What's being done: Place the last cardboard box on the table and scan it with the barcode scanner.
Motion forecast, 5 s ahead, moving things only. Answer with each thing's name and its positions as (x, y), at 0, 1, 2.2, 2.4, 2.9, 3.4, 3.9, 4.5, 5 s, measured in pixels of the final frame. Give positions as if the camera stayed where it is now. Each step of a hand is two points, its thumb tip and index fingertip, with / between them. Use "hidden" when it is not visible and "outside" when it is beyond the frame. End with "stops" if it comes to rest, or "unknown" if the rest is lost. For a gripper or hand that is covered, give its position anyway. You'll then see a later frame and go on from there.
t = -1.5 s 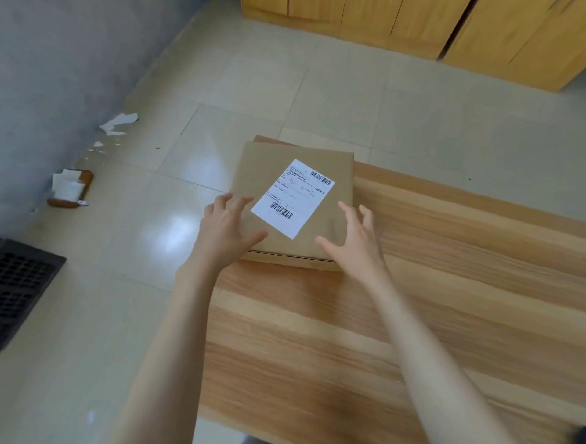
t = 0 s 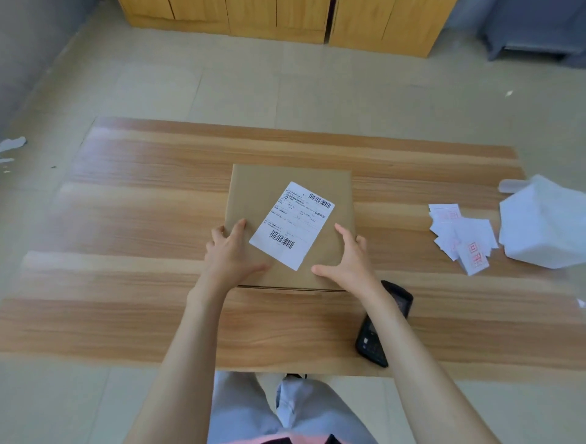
brown cardboard box with shipping label: (289, 227) (295, 241) stops
black handheld barcode scanner: (384, 323) (384, 323) (388, 316) (384, 297) (326, 277) (304, 299) (298, 305) (347, 274) (392, 291)
left hand: (271, 265)/(243, 217) (272, 276)/(246, 230) stops
right hand: (311, 268)/(336, 222) (371, 282)/(394, 269) (364, 317)/(391, 311) (359, 299)/(382, 285) (311, 291)/(311, 262) (286, 316)/(290, 288) (280, 321)/(283, 297) (328, 289)/(338, 260) (373, 306)/(396, 276)

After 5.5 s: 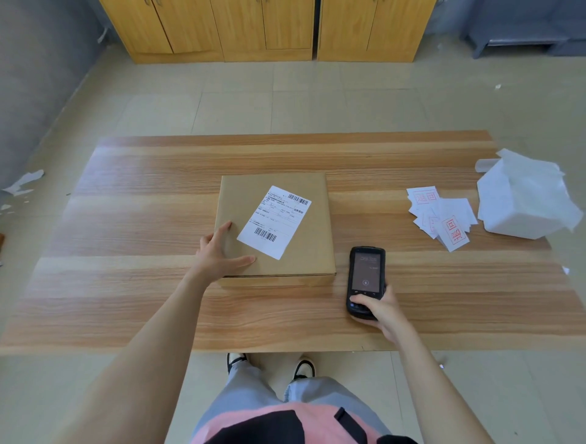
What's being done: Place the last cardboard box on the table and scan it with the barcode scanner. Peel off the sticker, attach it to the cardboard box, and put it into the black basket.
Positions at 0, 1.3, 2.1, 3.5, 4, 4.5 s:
black handheld barcode scanner: (366, 282) (365, 261) stops
white sticker with red characters: (451, 232) (451, 232) hidden (448, 231) (477, 173) (467, 186)
left hand: (254, 258)/(231, 220) (256, 228)/(240, 198) (368, 197)/(361, 179) (434, 224)/(425, 211) (483, 176)/(477, 157) (463, 182)/(470, 160)
right hand: (349, 301)/(367, 285) (334, 243)/(354, 222) (426, 211)/(438, 192) (463, 231)/(462, 233) (499, 175)/(486, 184) (482, 180)/(479, 180)

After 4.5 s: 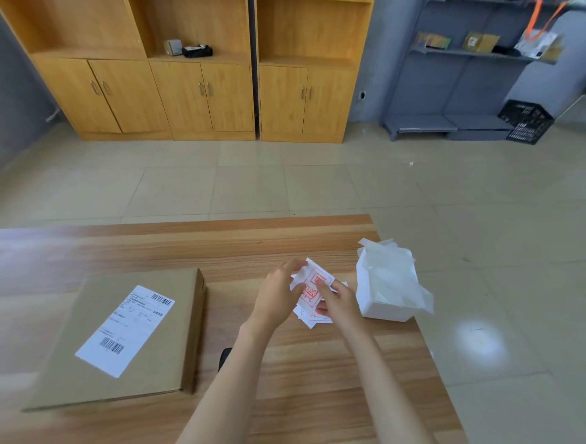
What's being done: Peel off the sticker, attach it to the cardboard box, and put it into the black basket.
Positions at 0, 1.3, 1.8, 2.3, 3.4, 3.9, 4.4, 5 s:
white sticker with red characters: (312, 284) (307, 297) (300, 286) (304, 279) (305, 274) stops
left hand: (299, 284)/(307, 261) (301, 275)/(306, 271) (293, 269)/(298, 263) (302, 272)/(303, 265) (322, 277)/(310, 269) (319, 275)/(309, 270) (320, 278)/(312, 269) (318, 271)/(318, 270)
right hand: (316, 281)/(310, 283) (311, 293)/(312, 270) (305, 295)/(308, 278) (302, 290)/(299, 286) (307, 288)/(301, 283) (308, 288)/(300, 280) (308, 287)/(299, 275) (308, 283)/(300, 275)

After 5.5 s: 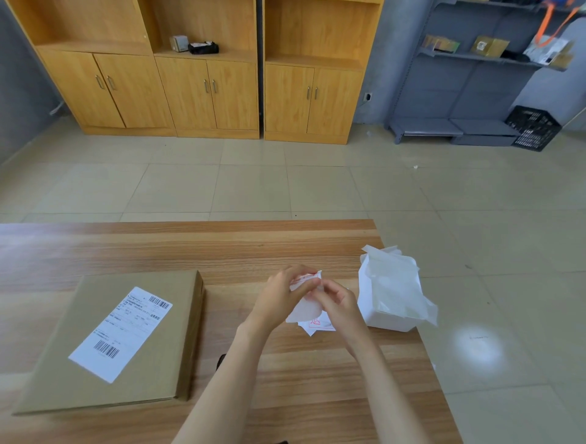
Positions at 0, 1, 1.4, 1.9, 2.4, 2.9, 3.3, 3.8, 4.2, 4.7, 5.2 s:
white sticker with red characters: (306, 279) (310, 279) (305, 275) (292, 265) (256, 247) (273, 252) (281, 254) (296, 254) (299, 256) (287, 278) (209, 293)
translucent sticker backing paper: (305, 307) (308, 308) (311, 296) (314, 287) (332, 291) (403, 263) (382, 279) (382, 279) hidden hidden hidden
left hand: (318, 278)/(319, 273) (307, 273)/(309, 278) (294, 265)/(296, 271) (271, 254)/(274, 261) (235, 244)/(239, 246) (254, 248)/(258, 251) (263, 249)/(268, 252) (282, 248)/(286, 253) (282, 252)/(288, 256) (293, 293)/(272, 279) (209, 317)/(187, 295)
right hand: (311, 285)/(301, 283) (316, 291)/(309, 290) (321, 293)/(315, 294) (325, 293)/(321, 295) (342, 285)/(336, 286) (419, 284)/(412, 272) (387, 294)/(380, 293) (383, 291)/(379, 292) (353, 272)/(347, 271) (294, 283)/(292, 289) (221, 303)/(219, 305)

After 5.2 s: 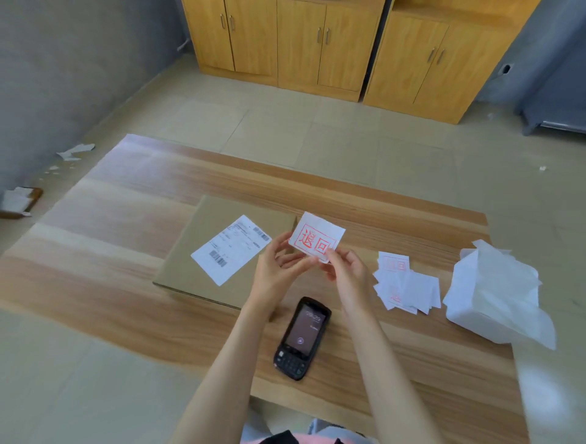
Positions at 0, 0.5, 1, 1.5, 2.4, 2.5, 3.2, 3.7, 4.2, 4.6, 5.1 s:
brown cardboard box with shipping label: (229, 253) (229, 253) (229, 253) (229, 253) (229, 253) (229, 253) (229, 253) (229, 253) (231, 250) (198, 230) (51, 269)
white sticker with red characters: (316, 238) (250, 271) (246, 285) (247, 288) (243, 283) (251, 283) (244, 288) (244, 288) (250, 287) (230, 265) (111, 289)
left hand: (316, 259)/(297, 234) (228, 268)/(227, 279) (225, 279)/(220, 287) (227, 279)/(223, 287) (230, 291)/(238, 268) (232, 299)/(241, 275) (233, 306)/(232, 270) (205, 273)/(187, 245) (195, 260)/(179, 258) (155, 253)/(140, 250) outside
right hand: (327, 250)/(325, 251) (260, 274)/(254, 283) (258, 288)/(258, 296) (259, 288)/(259, 297) (230, 288)/(250, 272) (229, 295)/(248, 273) (229, 302)/(263, 282) (256, 282)/(287, 275) (246, 277)/(277, 269) (227, 252)/(264, 230) (103, 276)/(139, 239)

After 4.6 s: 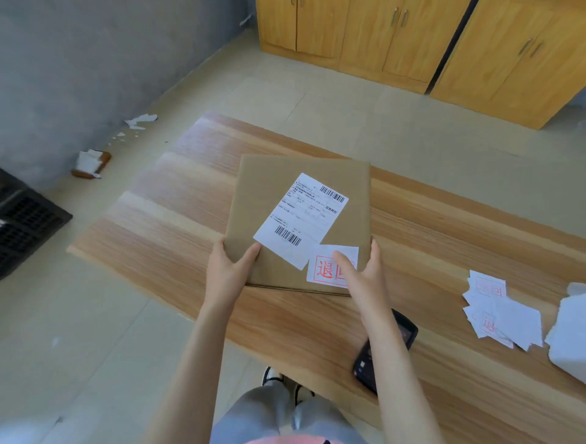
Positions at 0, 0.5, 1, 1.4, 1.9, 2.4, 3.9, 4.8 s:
brown cardboard box with shipping label: (299, 223) (168, 247) outside outside outside outside outside outside
white sticker with red characters: (332, 265) (223, 275) (0, 271) outside outside outside outside outside
left hand: (259, 243)/(239, 236) (121, 293)/(103, 293) outside outside outside outside outside outside
right hand: (333, 252)/(367, 233) (219, 262)/(246, 226) outside/(31, 213) outside outside outside outside outside

